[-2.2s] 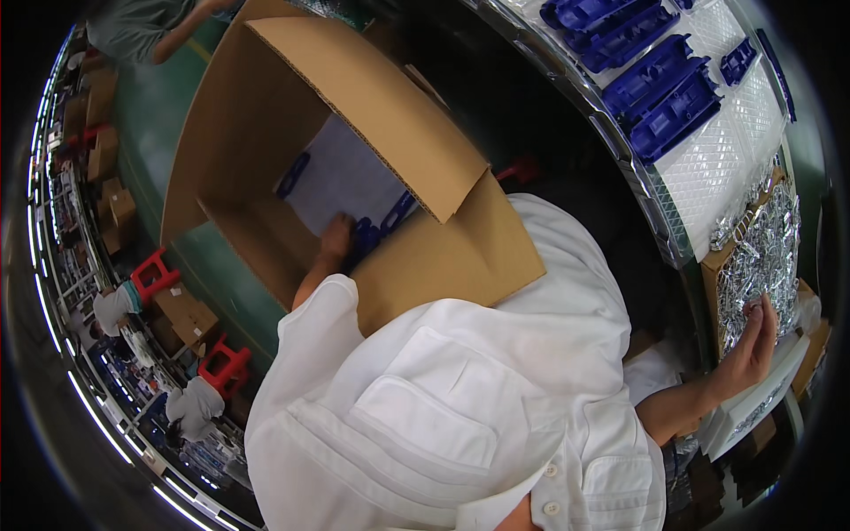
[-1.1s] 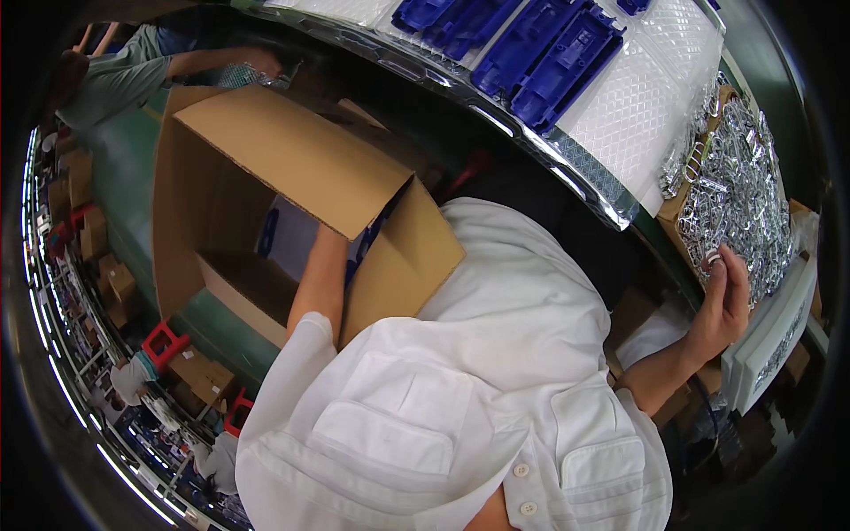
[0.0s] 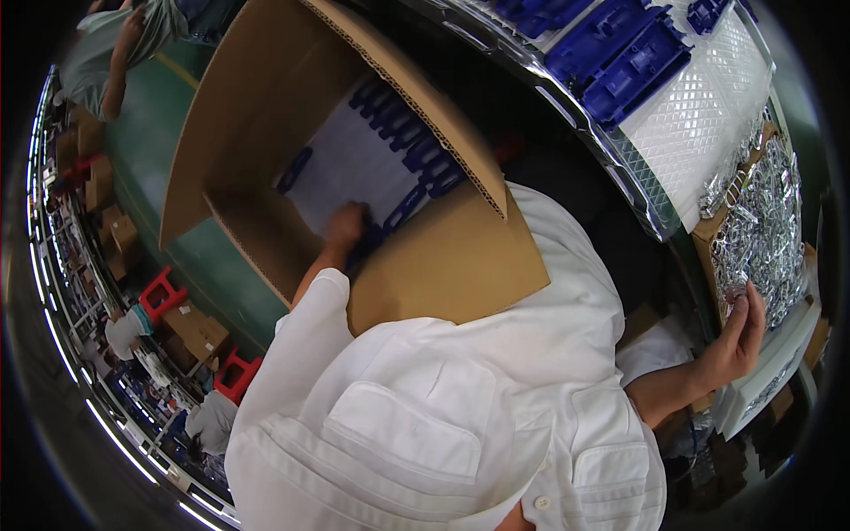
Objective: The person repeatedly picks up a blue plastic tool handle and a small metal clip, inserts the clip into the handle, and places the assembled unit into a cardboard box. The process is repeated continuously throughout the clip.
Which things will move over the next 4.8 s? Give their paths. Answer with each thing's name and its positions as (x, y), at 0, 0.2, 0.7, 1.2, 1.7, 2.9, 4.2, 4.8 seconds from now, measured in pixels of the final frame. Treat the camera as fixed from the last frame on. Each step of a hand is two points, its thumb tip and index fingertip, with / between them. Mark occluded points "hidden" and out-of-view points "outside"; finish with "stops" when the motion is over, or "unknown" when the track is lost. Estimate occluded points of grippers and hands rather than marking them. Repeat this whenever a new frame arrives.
blue plastic handle: (361, 236) (361, 232) (344, 167) (324, 176) (289, 144) (681, 279) (678, 302) (672, 310)
small metal clip: (737, 288) (737, 287) (740, 299) (747, 292) (729, 298) (680, 287) (697, 294) (681, 321)
left hand: (364, 222)/(365, 215) (361, 217)/(361, 208) (355, 163)/(352, 155) (327, 166)/(323, 173) (314, 194)/(341, 115) (640, 290)/(663, 264) (671, 277)/(667, 279) (617, 309)/(689, 280)
right hand: (743, 302)/(750, 286) (741, 305)/(747, 290) (744, 313)/(752, 297) (748, 305)/(760, 292) (738, 300)/(755, 295) (697, 281)/(723, 283) (724, 304)/(725, 274) (678, 345)/(732, 318)

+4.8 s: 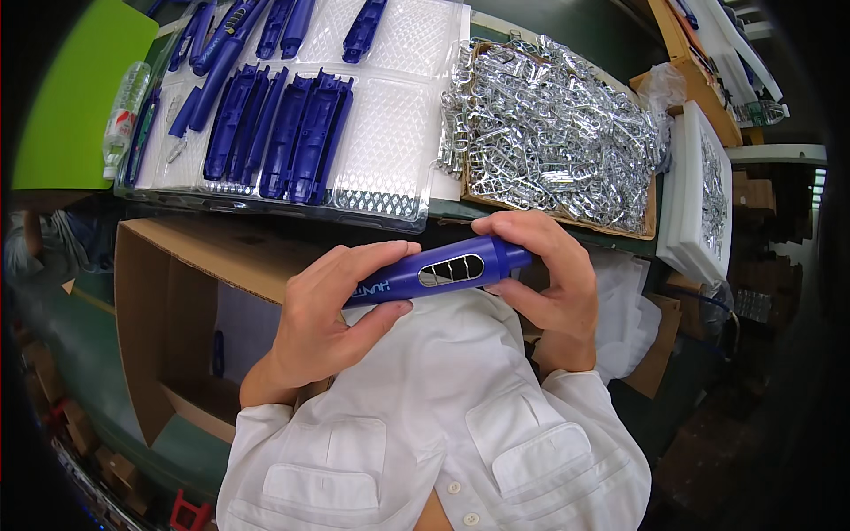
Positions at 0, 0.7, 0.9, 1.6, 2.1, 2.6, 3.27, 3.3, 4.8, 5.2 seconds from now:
blue plastic handle: (432, 271) (424, 248) (458, 141) outside stops
blue plastic handle: (218, 352) (218, 352) (218, 352) (218, 352) (218, 352) (218, 352) (233, 354) (231, 356) (445, 227) (422, 225)
small metal clip: (450, 271) (432, 245) (498, 155) hidden hidden hidden hidden hidden hidden hidden
small metal clip: hidden hidden hidden hidden hidden hidden (583, 160) (577, 158) (448, 232) (435, 216)
left hand: (393, 306)/(405, 244) (379, 287)/(390, 232) (278, 285)/(250, 240) (166, 326)/(166, 314) (222, 326)/(227, 324) (224, 366)/(231, 361) (222, 346)/(226, 340) (221, 348)/(225, 342) (438, 279)/(444, 240) (416, 259)/(428, 228)
right hand: (492, 285)/(495, 224) (474, 267)/(474, 204) (530, 180)/(539, 133) (521, 3)/outside (548, 39)/(547, 31) (585, 54)/(589, 50) (593, 165)/(596, 143) (586, 162)/(589, 141) (478, 218)/(489, 208) (468, 220)/(482, 209)

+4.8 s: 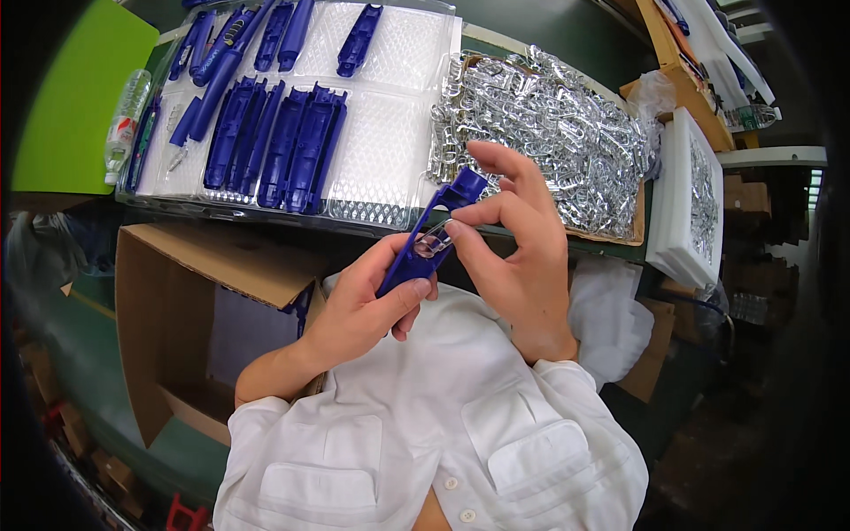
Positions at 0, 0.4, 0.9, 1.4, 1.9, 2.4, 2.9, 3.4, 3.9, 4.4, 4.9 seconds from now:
blue plastic handle: (428, 236) (405, 234) (402, 213) (412, 216) (422, 225) (422, 223) (422, 223) (435, 226) (425, 224) (430, 250) (419, 248)
small metal clip: (433, 240) (421, 225) (421, 247) (444, 251) (463, 217) (424, 224) (418, 234) (429, 231) (419, 225) (443, 249) (433, 248)
left hand: (425, 285)/(432, 248) (405, 266)/(417, 236) (397, 254)/(403, 221) (396, 250)/(404, 216) (413, 251)/(424, 226) (414, 254)/(427, 230) (413, 257)/(428, 237) (415, 242)/(422, 243) (416, 234)/(413, 257) (395, 285)/(409, 226) (378, 280)/(384, 229)
right hand: (462, 227)/(472, 218) (452, 229)/(465, 219) (443, 244)/(440, 231) (454, 265)/(447, 225) (478, 210)/(482, 192) (451, 209)/(457, 201) (443, 215)/(452, 202) (447, 216)/(451, 183) (435, 213)/(440, 191) (479, 267)/(476, 213) (472, 266)/(469, 206)

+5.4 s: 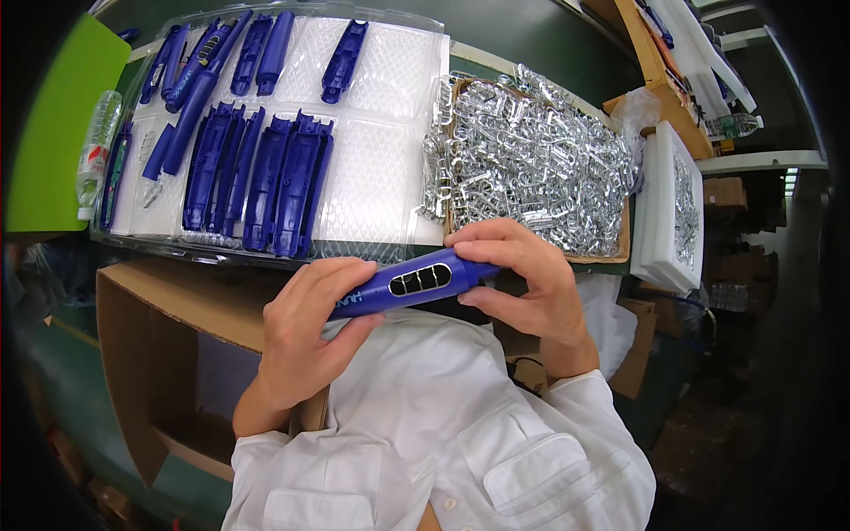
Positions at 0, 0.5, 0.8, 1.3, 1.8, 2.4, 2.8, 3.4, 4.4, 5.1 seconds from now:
blue plastic handle: (409, 283) (489, 21) (426, 7) (426, 7) (426, 7) (426, 7) (426, 7) hidden hidden hidden
blue plastic handle: hidden hidden hidden hidden (298, 367) (285, 361) (255, 369) (242, 360) (424, 290) (423, 287)
small metal clip: (420, 280) (508, 23) hidden hidden hidden hidden hidden hidden hidden hidden
small metal clip: hidden hidden hidden hidden hidden (557, 68) (583, 110) (538, 189) (466, 296) (424, 297)
left hand: (373, 316)/(370, 265) (102, 355)/(88, 340) (121, 369)/(113, 364) (217, 368)/(213, 366) (237, 350)/(238, 350) (293, 367)/(279, 362) (241, 377)/(240, 379) (245, 374)/(238, 369) (416, 326)/(430, 281) (411, 319)/(425, 283)
right hand: (466, 300)/(461, 247) (528, 24)/(524, 33) (490, 20)/(497, 23) (542, 72)/(540, 65) (549, 81)/(545, 77) (561, 63)/(564, 63) (585, 105)/(584, 100) (543, 173)/(529, 160) (488, 285)/(502, 273) (450, 274)/(462, 271)

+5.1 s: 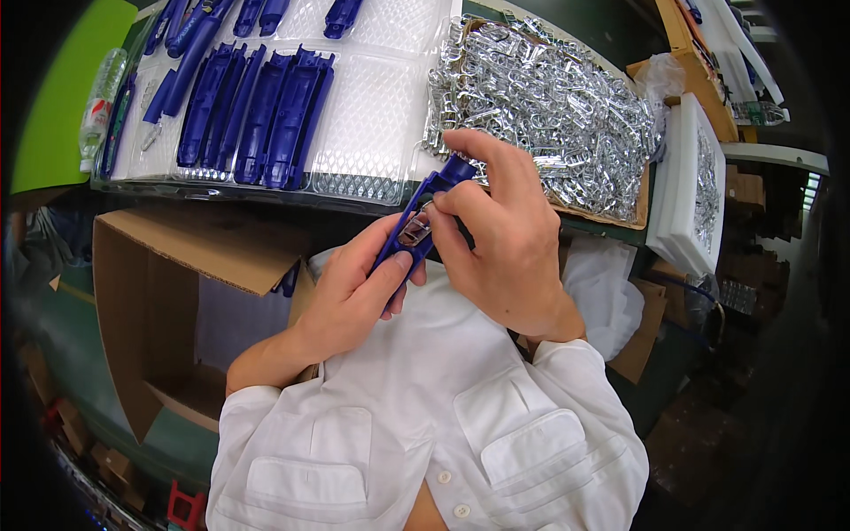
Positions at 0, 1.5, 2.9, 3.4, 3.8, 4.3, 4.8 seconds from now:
blue plastic handle: (418, 223) (423, 246) (393, 228) outside outside outside outside
small metal clip: (416, 230) (430, 246) (396, 224) outside outside hidden hidden
left hand: (403, 257)/(422, 220) (392, 281)/(390, 208) (358, 257)/(348, 215) (98, 313)/(86, 302) (153, 318)/(150, 315) (301, 345)/(295, 340) (287, 379)/(282, 373)
right hand: (447, 207)/(460, 202) (476, 275)/(478, 199) (446, 243)/(435, 182) (583, 14)/(596, 3) outside (582, 31)/(574, 15) (609, 148)/(601, 129)

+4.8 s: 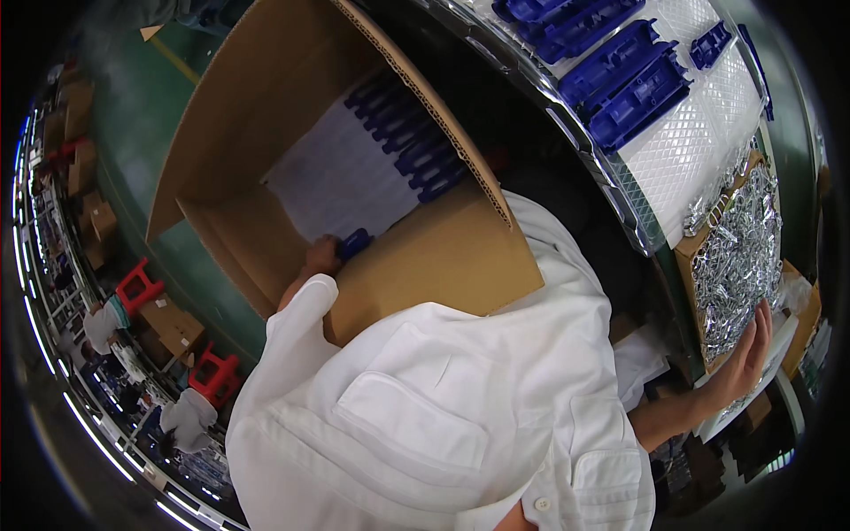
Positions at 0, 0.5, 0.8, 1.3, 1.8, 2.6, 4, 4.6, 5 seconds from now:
blue plastic handle: (351, 244) (361, 235) (371, 220) (287, 123) (652, 282) (682, 231) (675, 260) (676, 267) (683, 274)
small metal clip: hidden hidden hidden hidden hidden hidden (709, 296) (682, 276) (678, 275)
left hand: (340, 254)/(339, 245) (356, 256)/(352, 239) (366, 235)/(364, 229) (270, 142)/(299, 137) (597, 278)/(666, 266) (690, 262)/(684, 212) (645, 275)/(672, 245) (637, 278)/(660, 252) (659, 289)/(671, 270)
right hand: (754, 324)/(759, 306) (738, 326)/(746, 314) (722, 335)/(727, 324) (735, 330)/(742, 317) (672, 327)/(709, 291) (676, 304)/(687, 298) (720, 306)/(735, 306) (698, 279)/(713, 286) (695, 277)/(723, 265)

